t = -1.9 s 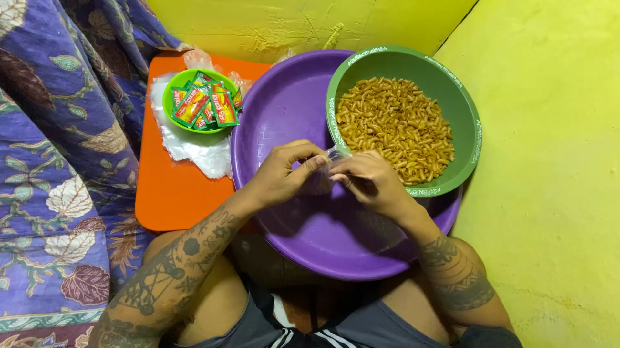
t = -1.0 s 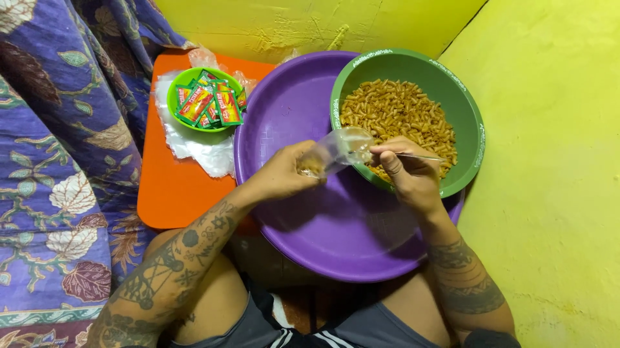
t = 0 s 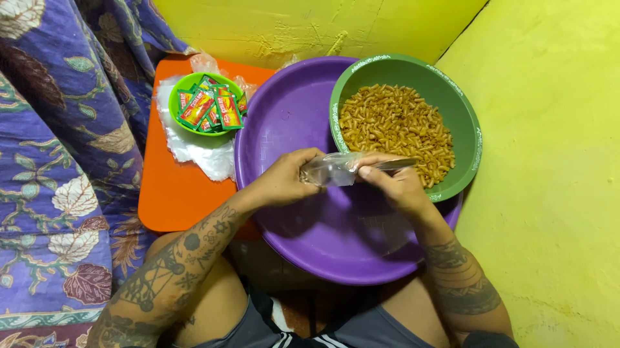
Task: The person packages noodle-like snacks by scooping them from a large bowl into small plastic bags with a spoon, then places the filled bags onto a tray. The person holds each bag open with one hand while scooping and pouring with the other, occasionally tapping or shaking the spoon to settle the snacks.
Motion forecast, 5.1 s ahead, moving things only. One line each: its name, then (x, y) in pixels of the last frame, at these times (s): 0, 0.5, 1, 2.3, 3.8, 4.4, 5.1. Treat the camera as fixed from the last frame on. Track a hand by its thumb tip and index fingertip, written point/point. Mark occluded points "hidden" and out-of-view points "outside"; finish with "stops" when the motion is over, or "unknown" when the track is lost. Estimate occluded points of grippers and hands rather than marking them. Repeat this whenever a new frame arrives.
small clear plastic bag: (328, 170) (319, 153) (272, 99) (290, 117) (292, 124) stops
metal spoon: (366, 167) (410, 137) (453, 124) (439, 121) (419, 128) (410, 132) (412, 128)
left hand: (316, 190)/(327, 167) (310, 177)/(313, 155) (281, 129)/(276, 117) (293, 144)/(285, 130) (287, 145)/(279, 135) stops
right hand: (360, 173)/(352, 169) (427, 132)/(410, 130) (458, 122)/(445, 120) (447, 118)/(434, 115) (421, 123)/(410, 126) (413, 125)/(400, 133) (419, 119)/(403, 128)

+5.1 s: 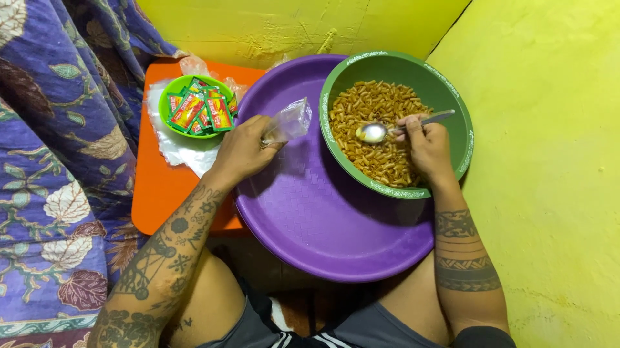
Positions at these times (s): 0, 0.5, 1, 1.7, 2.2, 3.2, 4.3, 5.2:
small clear plastic bag: (286, 124) (287, 124) (324, 166) (321, 166) (322, 173) (319, 175) (283, 132) (280, 125)
metal spoon: (404, 125) (411, 126) (369, 154) (353, 166) (351, 171) (354, 176) (414, 128) (457, 119)
left hand: (281, 146)/(272, 134) (284, 150)/(276, 140) (309, 186)/(310, 172) (316, 192)/(321, 176) (309, 201)/(320, 180) (305, 187)/(314, 178) (270, 154)/(275, 136) (272, 141)/(275, 129)
right hand: (410, 116)/(395, 125) (420, 114)/(405, 124) (362, 143)/(352, 151) (342, 169)/(333, 165) (339, 172)/(334, 170) (339, 176)/(334, 168) (417, 121)/(403, 123) (466, 108)/(443, 112)

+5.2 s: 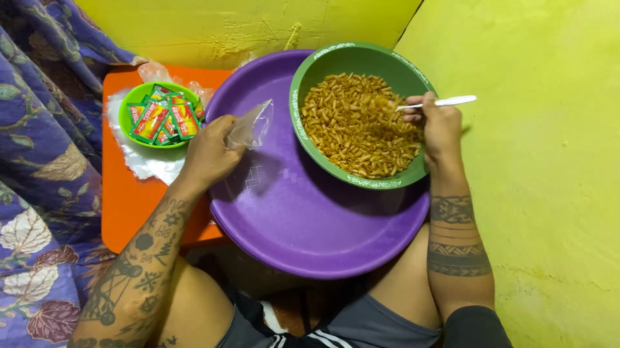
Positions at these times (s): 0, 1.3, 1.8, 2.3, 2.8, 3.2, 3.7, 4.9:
small clear plastic bag: (249, 127) (257, 133) (258, 133) (221, 111) (271, 147) (298, 164) (228, 112) (296, 170)
metal spoon: (426, 104) (429, 94) (397, 123) (420, 92) (414, 108) (412, 106) (397, 110) (323, 174)
left hand: (243, 144)/(244, 131) (246, 145)/(248, 134) (246, 147)/(247, 134) (249, 125)/(254, 115) (287, 162)/(287, 162) (304, 187)/(302, 185) (233, 138)/(227, 128) (294, 193)/(296, 189)
right hand: (434, 92)/(413, 98) (441, 86)/(424, 85) (389, 118)/(380, 126) (425, 87)/(415, 87) (423, 97)/(404, 103) (424, 93)/(402, 103) (402, 97)/(384, 110) (308, 177)/(297, 170)

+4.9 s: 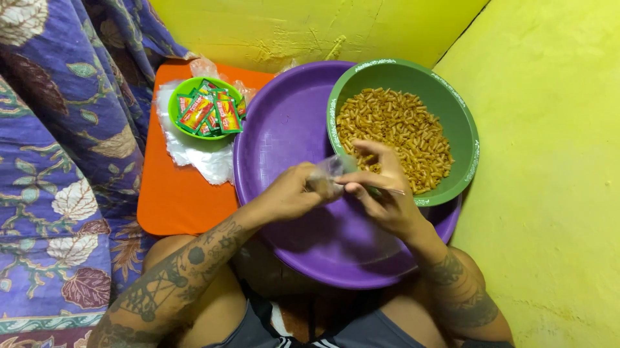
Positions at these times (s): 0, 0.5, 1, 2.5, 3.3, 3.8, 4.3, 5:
small clear plastic bag: (330, 176) (333, 179) (324, 177) (325, 178) (326, 173) (282, 111) (273, 106) (288, 119)
metal spoon: (360, 184) (372, 174) (356, 180) (369, 186) (365, 184) (462, 119) (435, 134) (421, 141)
left hand: (326, 198)/(328, 195) (335, 209)/(339, 168) (316, 195)/(326, 176) (324, 196)/(323, 180) (326, 191)/(324, 176) (285, 141)/(279, 120) (281, 133)/(273, 119) (289, 145)/(281, 132)
right hand: (346, 185)/(335, 177) (354, 171)/(349, 176) (343, 179)/(340, 182) (355, 188)/(341, 174) (350, 189)/(339, 173) (471, 113)/(466, 106) (436, 128)/(422, 129) (416, 135)/(407, 143)

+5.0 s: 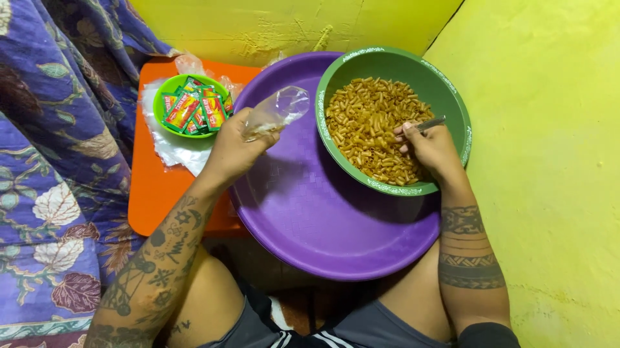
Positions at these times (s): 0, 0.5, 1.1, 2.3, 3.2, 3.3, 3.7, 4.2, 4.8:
small clear plastic bag: (275, 113) (277, 116) (281, 119) (289, 128) (315, 165) (317, 163) (315, 157) (313, 168) (317, 168)
metal spoon: (412, 130) (435, 117) (441, 106) (431, 121) (354, 166) (364, 163) (353, 161) (340, 172) (361, 171)
left hand: (278, 140)/(269, 126) (281, 141)/(275, 127) (286, 142)/(276, 131) (289, 150)/(284, 139) (311, 188)/(313, 172) (310, 187)/(314, 172) (315, 183)/(312, 165) (323, 197)/(320, 170) (311, 187)/(315, 176)
right hand: (407, 125)/(398, 134) (437, 110)/(431, 115) (446, 100)/(436, 97) (439, 111)/(422, 119) (339, 164)/(334, 163) (349, 164)/(342, 160) (341, 159)/(330, 151) (329, 173)/(325, 169) (346, 168)/(333, 162)

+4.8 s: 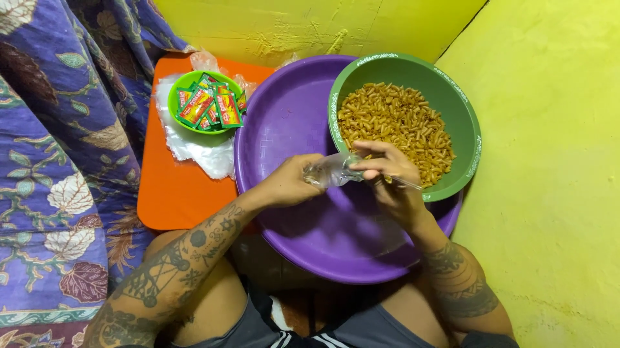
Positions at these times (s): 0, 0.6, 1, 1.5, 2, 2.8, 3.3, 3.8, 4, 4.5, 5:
small clear plastic bag: (330, 170) (329, 171) (330, 171) (323, 170) (324, 168) (285, 118) (286, 118) (321, 153) (324, 160) (323, 166) (334, 169)
metal spoon: (377, 175) (362, 180) (364, 178) (354, 183) (374, 179) (436, 131) (445, 127) (418, 140) (360, 171) (360, 169) (384, 170)
left hand: (323, 189)/(328, 178) (323, 188)/(326, 174) (331, 192)/(328, 178) (320, 192)/(316, 175) (320, 187)/(320, 171) (289, 138)/(282, 125) (293, 137)/(283, 126) (320, 180)/(312, 167) (322, 187)/(318, 170) (328, 190)/(326, 168) (331, 195)/(330, 175)
right hand: (363, 171)/(349, 165) (348, 180)/(340, 174) (354, 181)/(341, 174) (342, 184)/(332, 173) (359, 181)/(345, 164) (433, 125)/(420, 130) (453, 117)/(433, 125) (422, 126)/(400, 137) (348, 166)/(341, 160) (346, 169)/(338, 166) (370, 169)/(356, 163)

